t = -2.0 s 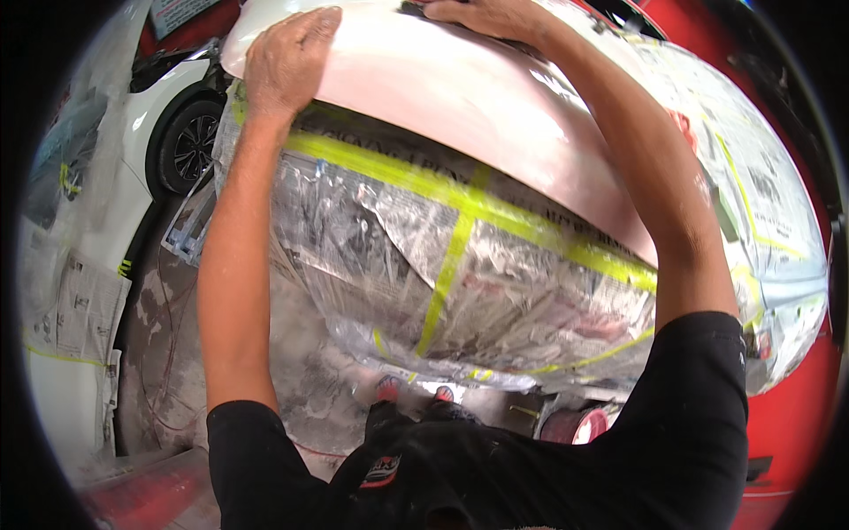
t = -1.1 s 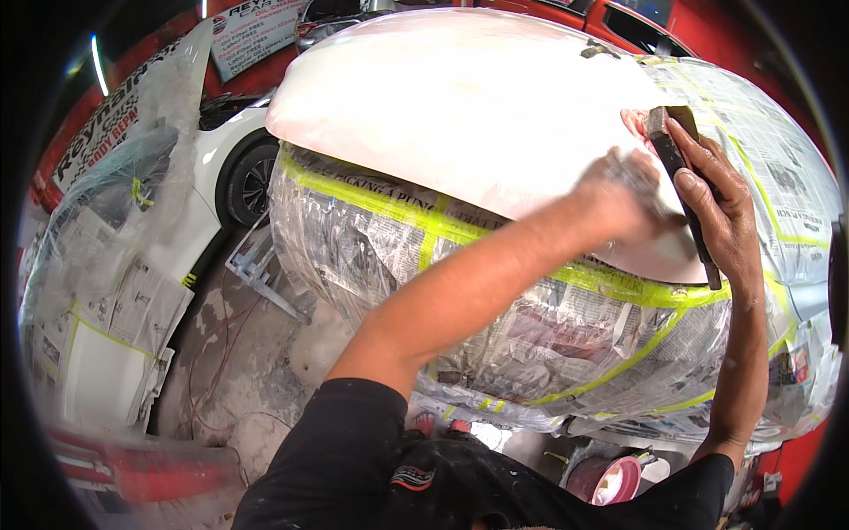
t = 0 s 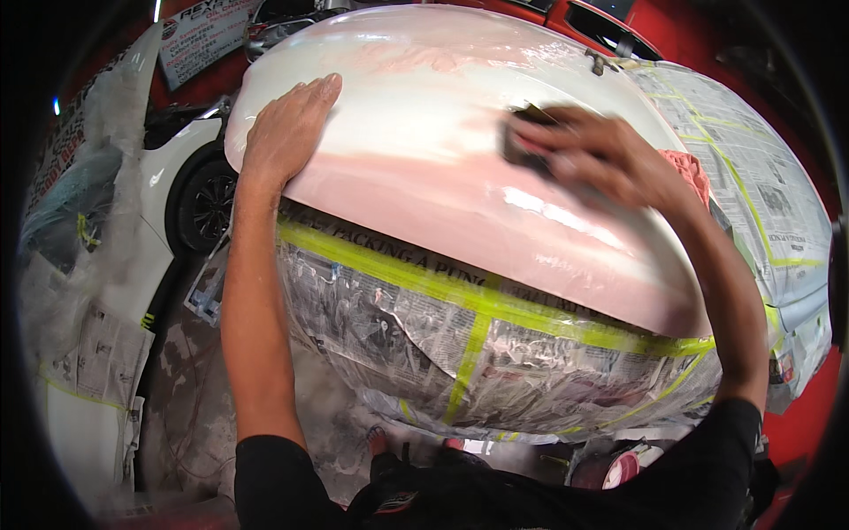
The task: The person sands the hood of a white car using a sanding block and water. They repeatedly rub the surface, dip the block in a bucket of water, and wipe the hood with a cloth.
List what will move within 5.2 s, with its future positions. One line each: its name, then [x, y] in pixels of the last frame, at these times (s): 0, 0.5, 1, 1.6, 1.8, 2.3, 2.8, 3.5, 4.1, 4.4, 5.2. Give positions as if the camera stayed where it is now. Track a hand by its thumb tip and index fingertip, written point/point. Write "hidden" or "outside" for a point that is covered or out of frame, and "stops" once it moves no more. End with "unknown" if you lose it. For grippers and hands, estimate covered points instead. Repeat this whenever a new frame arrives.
long black sanding block with sandpaper: [564, 159] [567, 172] [595, 214] [508, 120] [518, 140] [551, 137] [507, 87] [624, 167] [531, 109] [569, 160] [556, 139]
left hand: [330, 86]/[320, 83] [332, 82]/[324, 78] [325, 83]/[311, 85] [325, 80]/[318, 84] [307, 90]/[307, 101] [307, 87]/[302, 106] [314, 80]/[312, 92] [316, 82]/[306, 94] [321, 78]/[322, 86] [316, 87]/[310, 97] [324, 77]/[318, 100]
right hand: [557, 169]/[522, 135] [563, 194]/[525, 151] [598, 251]/[564, 201] [497, 128]/[470, 98] [513, 147]/[481, 117] [525, 135]/[501, 101] [483, 94]/[470, 75] [614, 179]/[591, 146] [506, 113]/[489, 87] [553, 167]/[519, 132] [526, 135]/[502, 109]

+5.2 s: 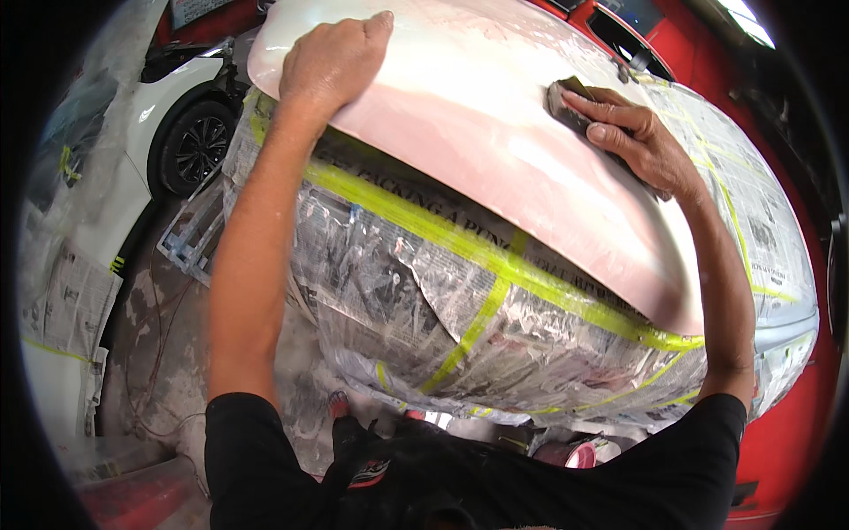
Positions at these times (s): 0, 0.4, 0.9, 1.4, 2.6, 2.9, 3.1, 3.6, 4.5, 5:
long black sanding block with sandpaper: [600, 131] [592, 129] [584, 114] [579, 101] [726, 221] [708, 248] [686, 255] [512, 78] [488, 68] [485, 92]
left hand: [383, 18]/[361, 41] [354, 25]/[343, 35] [359, 22]/[356, 31] [370, 22]/[356, 35] [700, 275]/[681, 224] [577, 117]/[546, 93] [473, 64]/[442, 45] [416, 31]/[404, 34] [420, 24]/[400, 36] [403, 9]/[398, 44]
right hand: [576, 120]/[554, 92] [583, 133]/[555, 102] [568, 119]/[541, 91] [559, 95]/[545, 73] [730, 196]/[726, 162] [705, 238]/[702, 201] [680, 275]/[674, 234] [492, 69]/[467, 49] [461, 60]/[441, 42] [474, 113]/[440, 75]

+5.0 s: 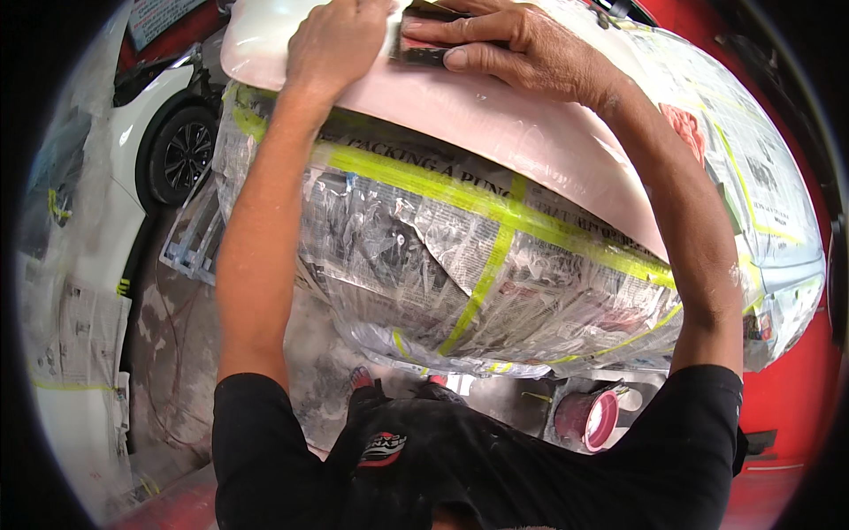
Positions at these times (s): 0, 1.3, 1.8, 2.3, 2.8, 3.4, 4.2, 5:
long black sanding block with sandpaper: [464, 50] [723, 256] [716, 257] [695, 255] [557, 87] [559, 59] [547, 57] [534, 43]
left hand: outside/[368, 17] [377, 18]/[384, 7] [668, 210]/[658, 149] [512, 74]/[483, 45] [377, 24]/[374, 7] [387, 31]/[381, 18] [401, 26]/[386, 17] [398, 19]/[387, 23]
right hand: [456, 71]/[417, 39] [726, 234]/[723, 214] [716, 243]/[723, 223] [688, 265]/[693, 236] [541, 99]/[511, 62] [550, 62]/[525, 35] [537, 64]/[504, 36] [511, 41]/[491, 21]

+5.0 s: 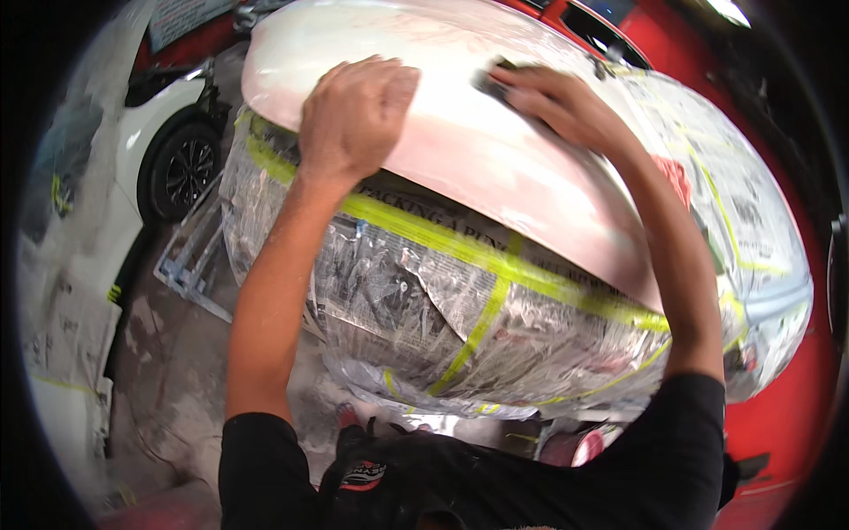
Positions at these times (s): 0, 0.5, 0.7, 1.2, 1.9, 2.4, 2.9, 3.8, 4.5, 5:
long black sanding block with sandpaper: [533, 101] [633, 263] [675, 297] [688, 294] [660, 263] [645, 199] [598, 148] [615, 179] [542, 123] [591, 182]
left hand: [414, 73]/[401, 72] [476, 93]/[432, 58] [563, 135]/[502, 83] [626, 232]/[594, 161] [328, 71]/[325, 55] [355, 64]/[340, 56] [359, 63]/[345, 52] [363, 65]/[342, 55] [354, 65]/[339, 55] [361, 62]/[344, 55]
right hand: [513, 99]/[495, 77] [626, 279]/[619, 241] [668, 315]/[672, 276] [689, 287]/[696, 250] [656, 280]/[655, 244] [642, 214]/[623, 178] [588, 145]/[572, 120] [600, 170]/[584, 140] [538, 134]/[511, 104] [584, 203]/[560, 169]

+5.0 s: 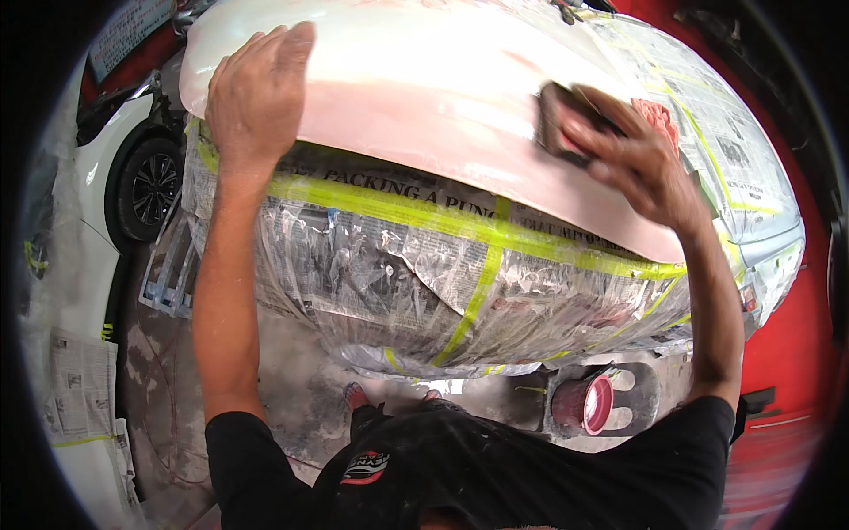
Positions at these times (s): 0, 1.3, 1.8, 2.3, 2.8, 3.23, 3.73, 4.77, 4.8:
long black sanding block with sandpaper: [592, 140] [485, 94] [692, 292] [683, 331] [675, 351] [652, 339] [617, 364] [616, 270] [608, 262]
left hand: [312, 34]/[293, 30] [229, 33]/[258, 26] [646, 228]/[627, 146] [658, 251]/[646, 173] [580, 157]/[539, 83] [563, 180]/[527, 78] [523, 227]/[515, 108] [219, 163]/[225, 79] [212, 164]/[225, 81]
right hand: [585, 163]/[556, 127] [439, 120]/[412, 88] [688, 288]/[705, 265] [685, 329]/[698, 304] [679, 351]/[691, 326] [646, 353]/[667, 319] [611, 370]/[637, 335] [616, 243]/[642, 216] [606, 233]/[633, 206]

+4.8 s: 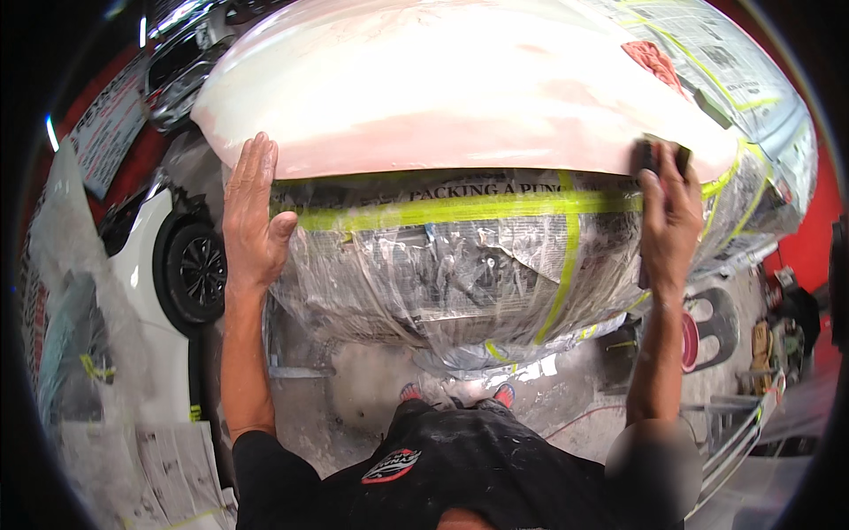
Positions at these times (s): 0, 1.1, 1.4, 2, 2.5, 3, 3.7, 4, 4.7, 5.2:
long black sanding block with sandpaper: [658, 199] [641, 138] [587, 153] [660, 159] [654, 168] [680, 186] [731, 177] [695, 200] [736, 171] [699, 149]
left hand: [301, 218]/[275, 144] [350, 120]/[357, 92] [348, 117]/[358, 92] [337, 116]/[348, 90] [320, 117]/[333, 91] [302, 124]/[314, 97] [319, 115]/[332, 90] [304, 123]/[316, 95] [317, 116]/[326, 89] [327, 115]/[337, 89]
right hand: [648, 175]/[661, 146] [600, 114]/[608, 88] [556, 154]/[572, 113] [648, 147]/[662, 123] [629, 166]/[644, 132] [665, 184]/[678, 157] [733, 157]/[740, 147] [693, 185]/[705, 167] [735, 152]/[741, 144] [692, 130]/[691, 111]

